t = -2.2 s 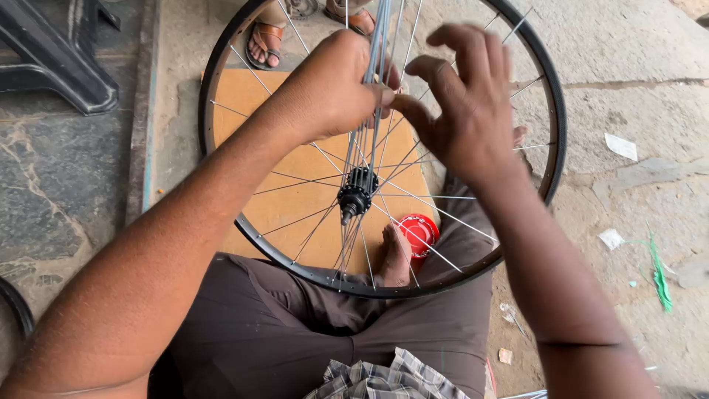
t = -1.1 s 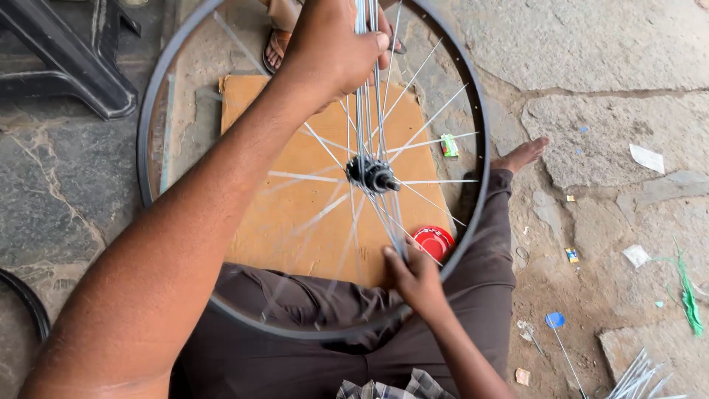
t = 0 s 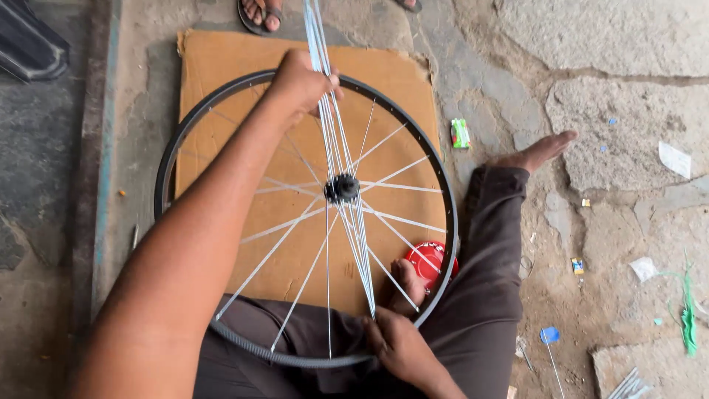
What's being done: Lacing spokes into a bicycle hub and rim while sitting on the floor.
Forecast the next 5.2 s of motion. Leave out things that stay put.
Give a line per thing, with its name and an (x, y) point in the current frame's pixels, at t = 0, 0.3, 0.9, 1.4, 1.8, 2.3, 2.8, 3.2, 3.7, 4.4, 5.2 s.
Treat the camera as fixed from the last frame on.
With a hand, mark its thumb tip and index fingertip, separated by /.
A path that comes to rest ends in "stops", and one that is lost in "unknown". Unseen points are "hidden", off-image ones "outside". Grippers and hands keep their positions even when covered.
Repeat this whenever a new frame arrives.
black bicycle wheel with hub and spokes: (327, 199) (325, 162) (327, 162) (329, 185) (336, 180) stops
left hand: (338, 82)/(340, 81) (301, 64)/(302, 65) (380, 323)/(372, 291) (381, 324)/(384, 294) (340, 335)/(340, 325) (356, 214)/(351, 218) (337, 208)/(329, 217) (326, 202)/(319, 182) (351, 198)/(351, 204) (348, 197)/(350, 205) (359, 223)/(362, 223)
right hand: (365, 322)/(367, 326) (356, 268)/(366, 277) (362, 256)/(363, 269) (382, 260)/(387, 277) (390, 263)/(396, 278) (375, 243)/(378, 243) (407, 231)/(414, 234) (393, 222)/(402, 221) (362, 202)/(364, 205) (353, 228)/(364, 234) (399, 174)/(401, 173)

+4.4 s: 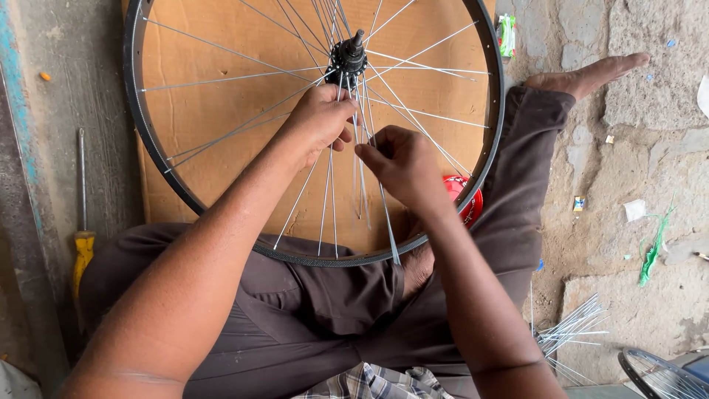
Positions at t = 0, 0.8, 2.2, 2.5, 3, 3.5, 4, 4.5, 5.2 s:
black bicycle wheel with hub and spokes: (338, 73) (342, 81) (338, 86) (353, 86) (346, 90) (334, 125) (324, 132) (321, 135) (333, 116)
left hand: (354, 101)/(354, 111) (367, 143)/(371, 143) (387, 135)/(387, 139) (368, 151)/(365, 134) (331, 141)/(315, 116) (403, 175)/(407, 158) (398, 180)/(400, 185) (401, 187)/(401, 188) (429, 223)/(428, 234)
right hand: (360, 150)/(372, 157) (427, 80)/(431, 80) (416, 187)/(422, 146) (406, 207)/(427, 162) (430, 202)/(411, 195) (448, 310)/(417, 286) (444, 194)/(445, 180) (438, 196)/(441, 181) (445, 196)/(454, 185)

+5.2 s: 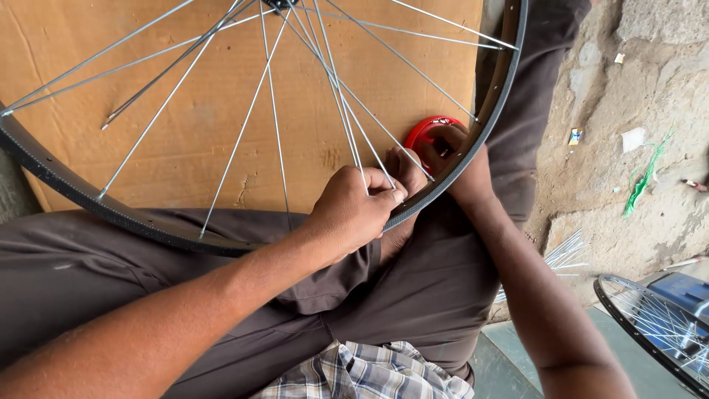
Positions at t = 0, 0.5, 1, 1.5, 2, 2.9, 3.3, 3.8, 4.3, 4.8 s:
black bicycle wheel with hub and spokes: (266, 44) (269, 43) (269, 45) (258, 55) (262, 62) (259, 69) (260, 71) (264, 65) (267, 63) (276, 58)
left hand: (402, 191)/(401, 203) (399, 194)/(399, 204) (400, 190)/(400, 202) (400, 191)/(397, 205) (397, 201)/(390, 217) (397, 199)/(390, 218) (397, 200)/(391, 217) (403, 202)/(398, 215) (407, 200)/(401, 208) (409, 206)/(405, 211)
right hand: (419, 152)/(429, 137) (425, 148)/(434, 132) (426, 140)/(434, 125) (415, 143)/(419, 131) (409, 145)/(415, 130) (413, 232)/(415, 225) (414, 224)/(420, 227) (408, 219)/(415, 209) stops

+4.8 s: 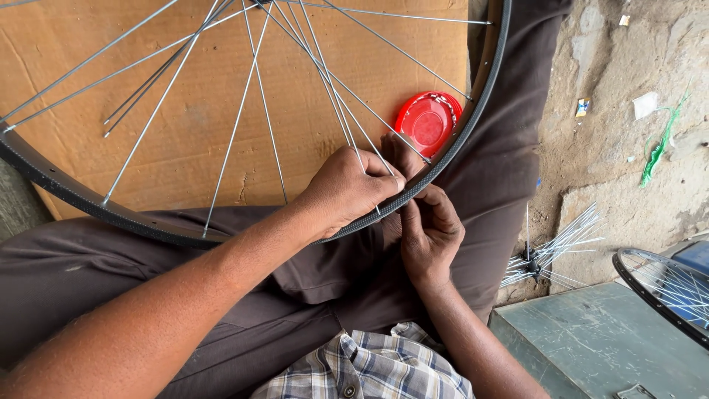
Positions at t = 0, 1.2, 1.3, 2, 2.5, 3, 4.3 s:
black bicycle wheel with hub and spokes: (255, 44) (252, 38) (253, 38) (252, 51) (250, 52) (251, 47) (272, 4)
left hand: (401, 183)/(398, 190) (398, 171)/(395, 183) (394, 169)/(393, 177) (402, 179)/(397, 188) (401, 180)/(394, 189) (402, 185)/(395, 191) (349, 193)/(342, 195)
right hand: (404, 199)/(407, 189) (441, 127)/(446, 119) (461, 129)/(460, 121) (405, 202)/(410, 196) (403, 200)/(405, 197) (411, 222)/(413, 199) (423, 220)/(412, 216)

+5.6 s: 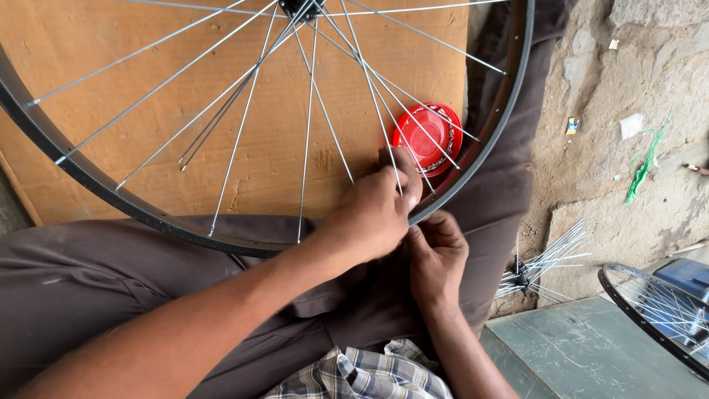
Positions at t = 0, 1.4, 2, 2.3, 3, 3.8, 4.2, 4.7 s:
black bicycle wheel with hub and spokes: (282, 44) (283, 22) (273, 27) (271, 16) outside outside outside outside
left hand: (414, 189)/(402, 185) (418, 204)/(409, 199) (397, 202)/(388, 198) (392, 208)/(365, 211) (301, 69)/(283, 75) (325, 53)/(329, 60) stops
right hand: (408, 222)/(412, 217) (408, 224)/(410, 215) (451, 209)/(456, 194) (457, 159)/(460, 128) (369, 174)/(356, 143) outside outside outside

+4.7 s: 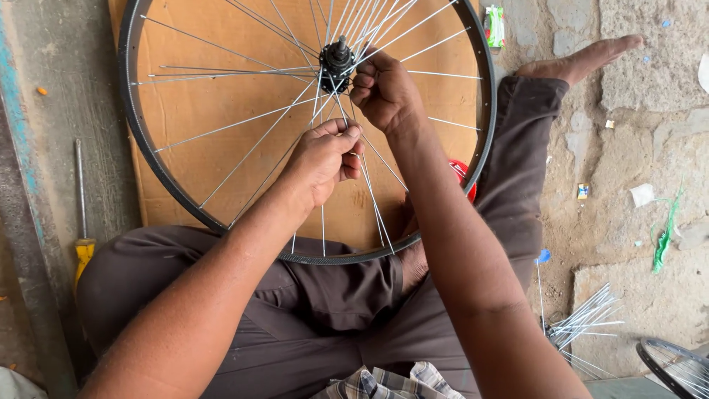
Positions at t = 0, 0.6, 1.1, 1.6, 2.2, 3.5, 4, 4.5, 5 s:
black bicycle wheel with hub and spokes: (327, 78) (330, 86) (323, 111) (317, 112) (308, 114) (316, 115) (326, 114) stops
left hand: (357, 129)/(360, 136) (378, 133)/(392, 138) (377, 186)/(381, 189) (407, 221)/(407, 220) (407, 203)/(403, 193) (412, 210)/(401, 193) (413, 212)/(398, 198) (413, 215)/(399, 199) (419, 218)/(400, 197)
right hand: (365, 52)/(372, 60) (413, 259)/(420, 250) (471, 191)/(471, 188) (465, 194)/(468, 197) (420, 247)/(414, 239) (422, 233)/(424, 226) (480, 202)/(479, 195) (429, 191)/(435, 177) (429, 188)/(434, 178)

